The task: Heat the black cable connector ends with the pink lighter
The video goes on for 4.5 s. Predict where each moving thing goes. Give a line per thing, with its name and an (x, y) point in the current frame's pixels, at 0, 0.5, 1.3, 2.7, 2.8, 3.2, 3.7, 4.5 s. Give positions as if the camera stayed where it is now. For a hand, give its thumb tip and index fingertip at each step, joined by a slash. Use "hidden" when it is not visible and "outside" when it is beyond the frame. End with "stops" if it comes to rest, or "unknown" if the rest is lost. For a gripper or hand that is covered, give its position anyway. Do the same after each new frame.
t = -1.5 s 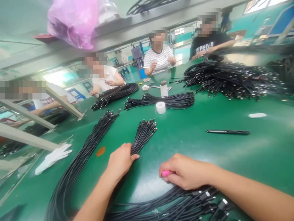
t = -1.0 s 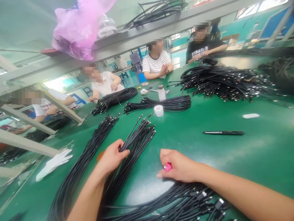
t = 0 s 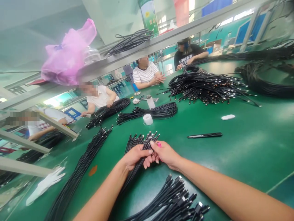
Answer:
pink lighter: (159, 145) (159, 146) (155, 174) (162, 144) (163, 141) (159, 150) (160, 153) (155, 152)
bunch of black cables: (142, 153) (148, 169) (140, 168) (141, 164) stops
left hand: (154, 151)/(152, 158) (159, 165)/(160, 163) (148, 158)/(145, 159) (151, 158)/(147, 161) (151, 158)/(147, 161) (151, 158)/(147, 160) (150, 157)/(146, 159) (153, 160)/(147, 159)
right hand: (150, 140)/(150, 151) (148, 145)/(145, 144) (144, 182)/(148, 186) (152, 148)/(157, 148) (153, 145)/(157, 145) (152, 146)/(152, 147) (152, 144)/(153, 153) (149, 157)/(150, 150)

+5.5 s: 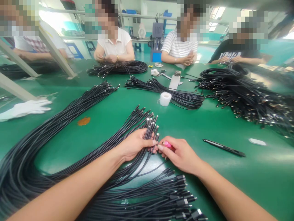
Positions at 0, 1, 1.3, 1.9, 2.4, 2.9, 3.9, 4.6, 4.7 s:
pink lighter: (167, 145) (173, 136) (173, 138) (181, 133) (167, 149) (178, 131) stops
left hand: (161, 142)/(157, 140) (162, 143)/(154, 137) (163, 144)/(156, 139) (161, 142)/(155, 137) (160, 138)/(153, 136) (164, 142)/(155, 136) (167, 145)/(158, 140) stops
right hand: (160, 147)/(159, 151) (164, 136)/(162, 136) (163, 140)/(161, 133) (170, 130)/(167, 132) (162, 150)/(155, 151) (170, 130)/(165, 129) (173, 129)/(165, 129) (171, 131)/(163, 129) (172, 131)/(163, 129)

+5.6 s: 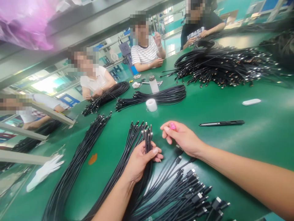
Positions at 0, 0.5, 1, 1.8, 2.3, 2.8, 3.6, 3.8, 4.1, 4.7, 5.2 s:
pink lighter: (173, 126) (168, 136) (168, 138) (168, 138) (168, 137) (173, 128) (173, 129) (173, 129) (173, 129) (173, 127) (169, 135)
left hand: (160, 150)/(156, 147) (159, 153)/(154, 147) (160, 158)/(155, 148) (159, 154)/(152, 150) (158, 151)/(151, 150) (159, 150)/(154, 151) (163, 156)/(153, 154) (162, 155)/(154, 153) (162, 154)/(154, 153) (156, 147)/(156, 147) (160, 153)/(154, 150)
right hand: (163, 128)/(162, 130) (161, 139)/(157, 140) (160, 141)/(156, 143) (160, 141)/(155, 143) (160, 141)/(156, 142) (161, 133)/(162, 130) (160, 136)/(159, 130) (160, 136)/(160, 130) (161, 135)/(161, 132) (163, 127)/(163, 132) (159, 140)/(158, 142)

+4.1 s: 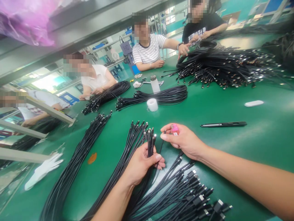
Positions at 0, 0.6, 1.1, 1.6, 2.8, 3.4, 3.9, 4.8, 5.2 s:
pink lighter: (175, 129) (174, 127) (170, 135) (170, 136) (169, 136) (169, 138) (173, 129) (168, 131) (167, 143)
left hand: (163, 154)/(155, 153) (157, 147)/(157, 147) (161, 153)/(155, 150) (160, 153)/(155, 147) (159, 148)/(155, 150) (161, 150)/(157, 153) (161, 151)/(157, 153) (157, 147)/(153, 147) (158, 148)/(151, 150)
right hand: (162, 135)/(162, 132) (165, 126)/(164, 132) (160, 140)/(159, 141) (160, 141)/(157, 141) (160, 144)/(155, 140) (157, 148)/(158, 142) (163, 130)/(169, 137) (162, 132)/(163, 137) (161, 132)/(163, 148)

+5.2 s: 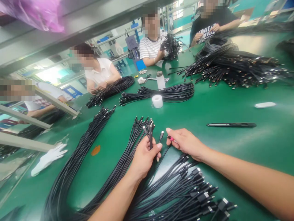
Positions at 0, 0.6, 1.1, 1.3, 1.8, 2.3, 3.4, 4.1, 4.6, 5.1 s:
pink lighter: (172, 139) (171, 138) (171, 137) (172, 133) (178, 126) (175, 132) (177, 136) (171, 142) (174, 134) (171, 140)
left hand: (164, 143)/(155, 145) (164, 145)/(156, 147) (163, 144)/(155, 145) (166, 146)/(157, 147) (166, 146)/(157, 148) (167, 148)/(157, 147) (164, 144)/(155, 145) (165, 145)/(155, 146) stops
right hand: (167, 128)/(168, 144) (168, 131)/(168, 144) (167, 128)/(167, 142) (162, 139)/(165, 138) (167, 127)/(176, 132) (164, 139)/(166, 137) (171, 128)/(168, 138) (167, 136)/(168, 148) (162, 141)/(165, 139) unknown

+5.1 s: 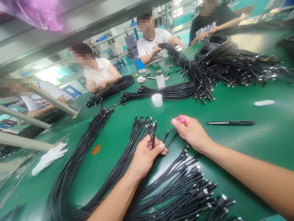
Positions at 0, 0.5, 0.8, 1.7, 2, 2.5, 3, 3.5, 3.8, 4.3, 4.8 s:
pink lighter: (171, 138) (168, 144) (168, 150) (175, 129) (176, 129) (179, 124) (177, 127) (177, 127) (176, 127) (177, 127) (176, 129)
left hand: (166, 144)/(159, 146) (160, 139)/(158, 134) (160, 139)/(155, 136) (166, 145)/(159, 142) (166, 145)/(157, 142) (167, 147)/(161, 144) (164, 141)/(163, 145) (167, 144)/(158, 146) (167, 145)/(156, 146) (166, 142)/(162, 145) (165, 143)/(163, 147)

